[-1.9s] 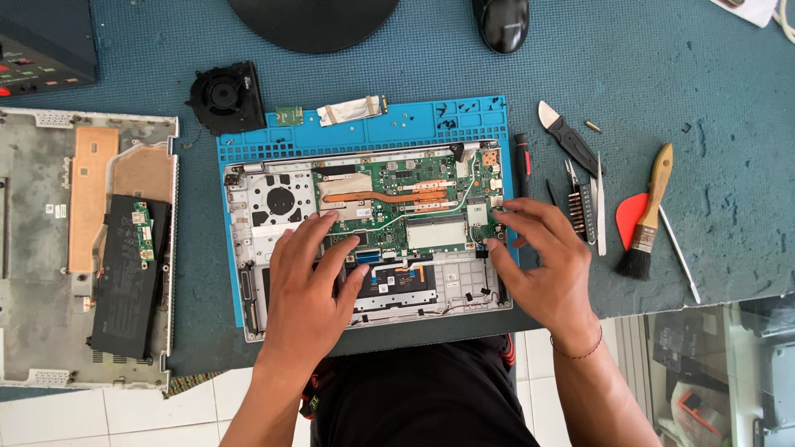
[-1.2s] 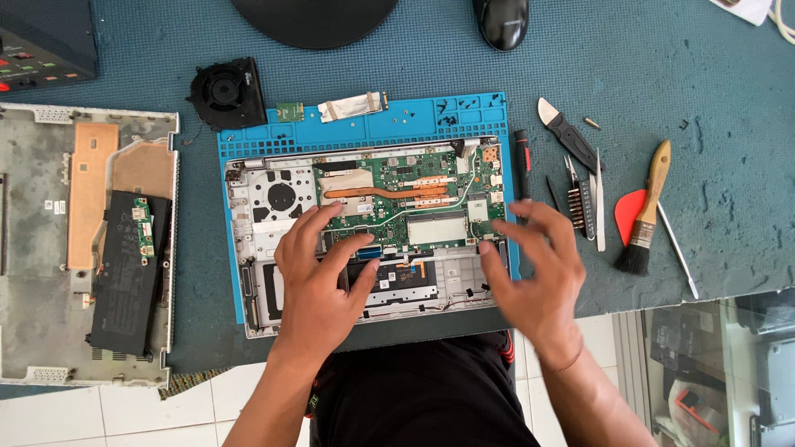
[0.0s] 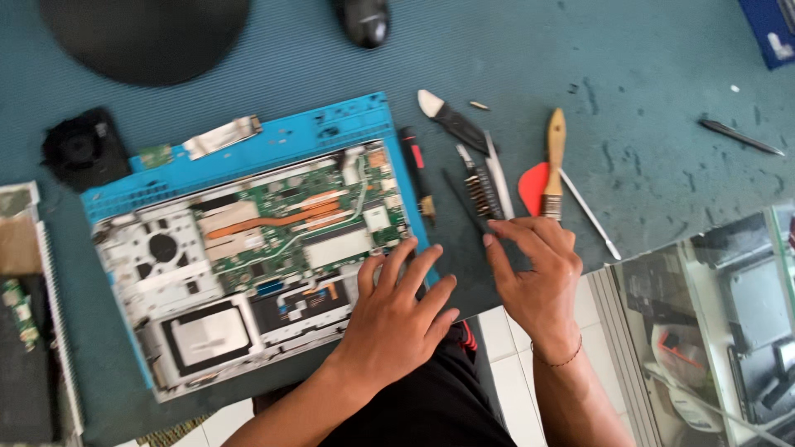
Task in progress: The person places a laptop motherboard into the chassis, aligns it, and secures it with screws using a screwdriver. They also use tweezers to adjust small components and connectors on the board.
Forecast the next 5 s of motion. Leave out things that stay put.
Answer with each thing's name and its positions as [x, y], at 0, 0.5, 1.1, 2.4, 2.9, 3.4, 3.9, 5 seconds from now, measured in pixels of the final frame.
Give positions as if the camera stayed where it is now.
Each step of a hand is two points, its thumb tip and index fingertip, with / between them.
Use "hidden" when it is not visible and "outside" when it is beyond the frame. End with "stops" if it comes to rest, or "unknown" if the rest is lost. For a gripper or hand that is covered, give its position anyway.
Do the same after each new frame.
thin black spudger stick: [463, 204] [463, 204] [479, 217] [393, 317] [382, 315] [419, 284] [395, 283] [384, 291]
left hand: [455, 313]/[451, 282] [487, 303]/[493, 254] [488, 312]/[498, 259] [332, 312]/[334, 308] [323, 310]/[324, 306] [329, 311]/[316, 291] [348, 311]/[329, 285] [341, 312]/[316, 287]
right hand: [492, 235]/[491, 228] [519, 223]/[518, 212] [500, 233]/[500, 230] [396, 320]/[394, 317] [384, 319]/[383, 315] [431, 292]/[425, 282] [399, 287]/[395, 280] [390, 295]/[386, 287]

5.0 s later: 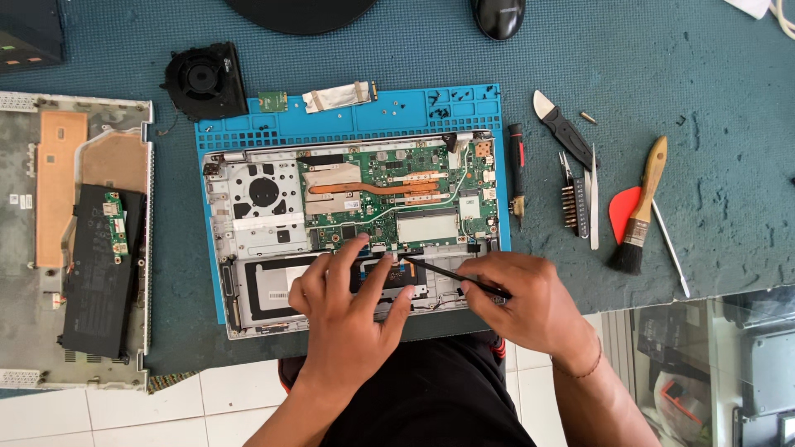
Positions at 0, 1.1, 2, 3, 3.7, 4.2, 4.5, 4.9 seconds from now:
thin black spudger stick: [457, 277] [448, 274] [449, 272] [448, 268] [445, 258] stops
left hand: [414, 291]/[391, 262] [412, 286]/[392, 260] [415, 285]/[392, 261] [408, 275]/[391, 263] [403, 281]/[391, 265] stops
right hand: [465, 282]/[461, 274] [456, 281]/[451, 269] [457, 279]/[451, 269] [455, 273]/[450, 273] [458, 269]/[447, 254] [453, 260]/[439, 257] stops

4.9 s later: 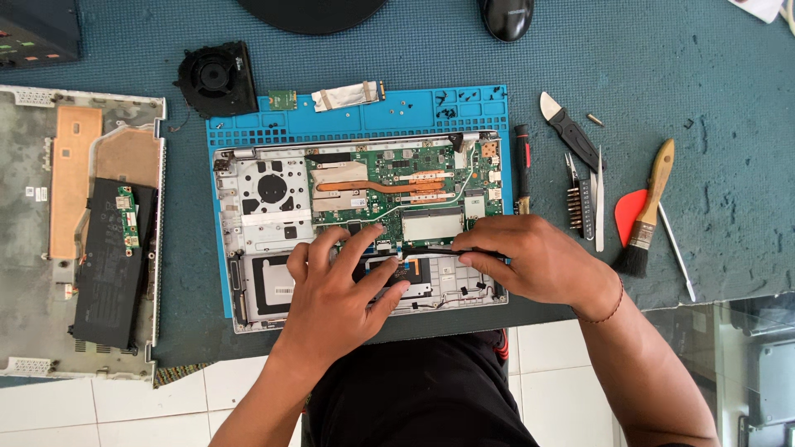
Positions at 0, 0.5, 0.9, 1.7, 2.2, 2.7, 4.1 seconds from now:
thin black spudger stick: [452, 253] [556, 231] [545, 219] [556, 253] [530, 241] [538, 234] [517, 198]
left hand: [406, 282]/[393, 267] [401, 272]/[387, 253] [416, 272]/[408, 231] [461, 292]/[456, 252] [487, 280]/[474, 243] [480, 289]/[472, 250] [320, 238]/[310, 224]
right hand: [460, 255]/[447, 250] [535, 232]/[532, 220] [541, 236]/[539, 227] [564, 263]/[552, 250] [518, 248]/[512, 228] [525, 242]/[524, 211] [500, 196]/[506, 179]

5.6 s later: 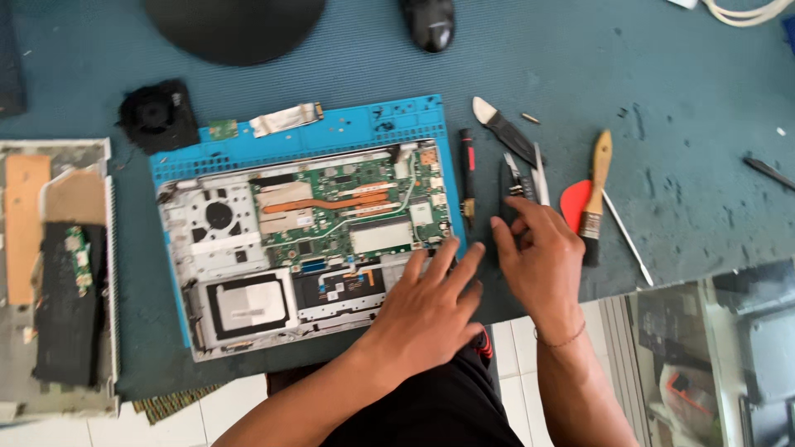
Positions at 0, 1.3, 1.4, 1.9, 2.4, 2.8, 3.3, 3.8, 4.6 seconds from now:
black and red screwdriver: [468, 174] [447, 129] [446, 133] [400, 192] [399, 191] [397, 196] stops
left hand: [479, 329]/[473, 286] [290, 221]/[284, 173] [259, 222]/[255, 173] [269, 242]/[267, 190] [280, 235]/[273, 184] [278, 234]/[268, 177] [278, 235]/[265, 179] [277, 232]/[286, 200] [276, 233]/[289, 174]
right hand: [499, 217]/[507, 201] [445, 160]/[436, 145] [446, 162]/[437, 150] [379, 203]/[383, 174] [377, 207]/[384, 172] [377, 210]/[383, 173] [379, 209]/[383, 172] stops

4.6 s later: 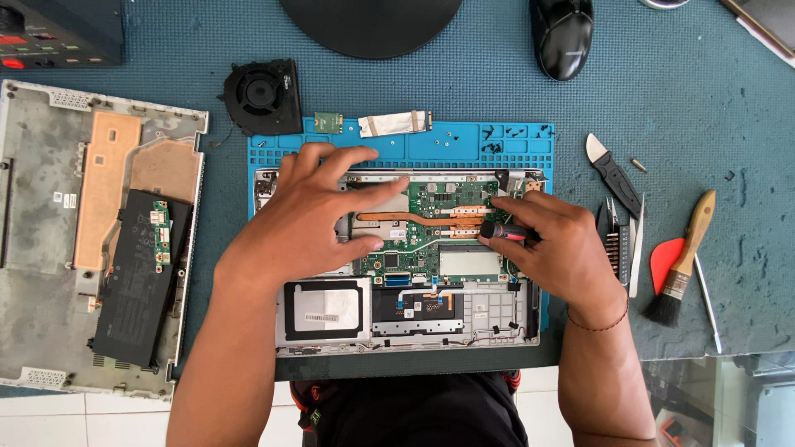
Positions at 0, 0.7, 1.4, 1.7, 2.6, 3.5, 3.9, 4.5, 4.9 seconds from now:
black and red screwdriver: [508, 232] [509, 232] [508, 235] [508, 236] [629, 182] [524, 218] [528, 212] [519, 215] [518, 217]
left hand: [376, 244]/[404, 187] [376, 243]/[395, 209] [375, 243]/[394, 209] [376, 241]/[395, 209] [370, 245]/[392, 198] [371, 245]/[390, 215] stops
right hand: [483, 240]/[494, 200] [482, 240]/[491, 201] [488, 240]/[488, 206] [486, 242]/[488, 206] [617, 193]/[596, 174] [515, 226]/[513, 224] [504, 229]/[524, 230] [494, 236]/[510, 217] [495, 235]/[508, 214]

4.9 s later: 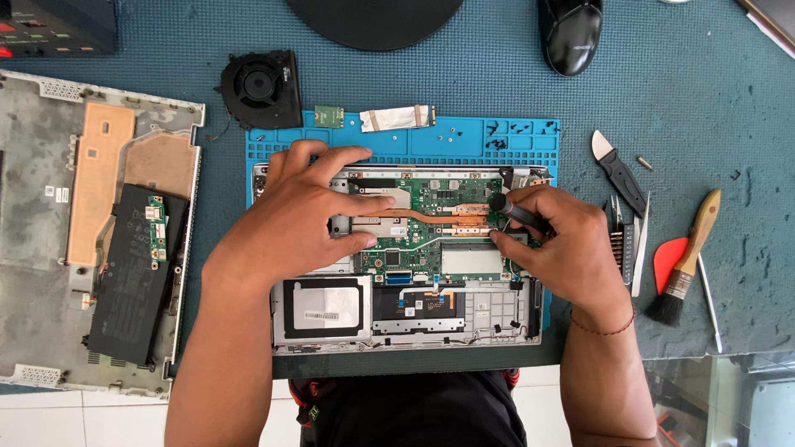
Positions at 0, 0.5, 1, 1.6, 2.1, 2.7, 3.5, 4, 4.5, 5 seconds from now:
black and red screwdriver: [522, 215] [521, 214] [523, 215] [553, 209] [550, 204] [544, 208] [577, 246] [560, 249] stops
left hand: [371, 242]/[392, 211] [371, 241]/[390, 210] [369, 250]/[392, 199] [343, 199]/[351, 156] [361, 214]/[363, 164] [362, 222]/[364, 166] [487, 265]/[478, 211] [505, 261]/[504, 242] [509, 250]/[517, 232] [511, 257]/[518, 254]
right hand: [497, 233]/[511, 212] [498, 232]/[512, 213] [496, 237]/[516, 221] [527, 214]/[540, 221] [544, 219]/[538, 226] [543, 225]/[527, 215] [552, 258]/[565, 238] [545, 264]/[554, 243] [555, 258]/[547, 242] [542, 258]/[542, 245]

